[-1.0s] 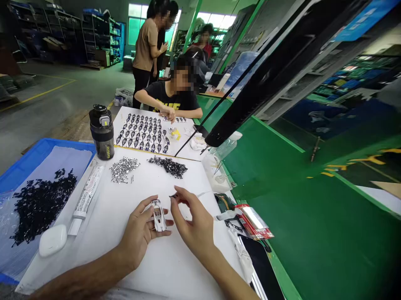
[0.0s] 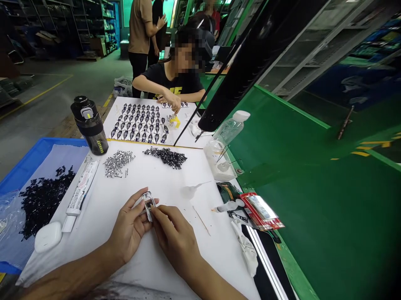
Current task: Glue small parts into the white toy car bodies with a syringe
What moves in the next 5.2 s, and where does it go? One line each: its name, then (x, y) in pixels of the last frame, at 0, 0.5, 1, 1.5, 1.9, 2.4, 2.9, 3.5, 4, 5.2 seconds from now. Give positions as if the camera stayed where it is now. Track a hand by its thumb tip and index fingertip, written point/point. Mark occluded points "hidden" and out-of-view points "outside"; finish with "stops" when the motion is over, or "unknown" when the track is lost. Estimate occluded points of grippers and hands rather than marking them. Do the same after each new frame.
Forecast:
white toy car body: (149, 206) (147, 205) (160, 211) (163, 221) (167, 218) (161, 213) (157, 214) (159, 220) (158, 216) (156, 218)
left hand: (145, 199)/(146, 188) (144, 198)/(144, 187) (156, 210)/(148, 202) (156, 222)/(156, 221) (159, 223)/(160, 220) (157, 217)/(157, 217) (157, 216)/(156, 217) (156, 231)/(155, 225) (154, 227)/(154, 220) (153, 224)/(150, 218)
right hand: (159, 216)/(150, 209) (155, 218)/(147, 208) (164, 212)/(167, 211) (172, 224)/(168, 219) (174, 222)/(172, 210) (172, 215)/(165, 201) (169, 216)/(162, 200) (173, 223)/(169, 205) (169, 218)/(166, 201) (169, 219)/(169, 200)

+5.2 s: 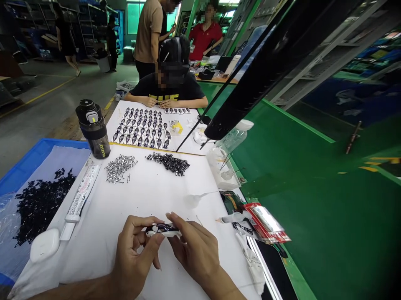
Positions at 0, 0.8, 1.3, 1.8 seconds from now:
white toy car body: (163, 230) (156, 229) outside outside
left hand: (158, 235)/(154, 228) (153, 227)/(148, 217) (159, 246)/(163, 224) (186, 269)/(180, 279)
right hand: (174, 231)/(176, 211) (166, 232)/(162, 215) outside/(362, 287) outside/(350, 281)

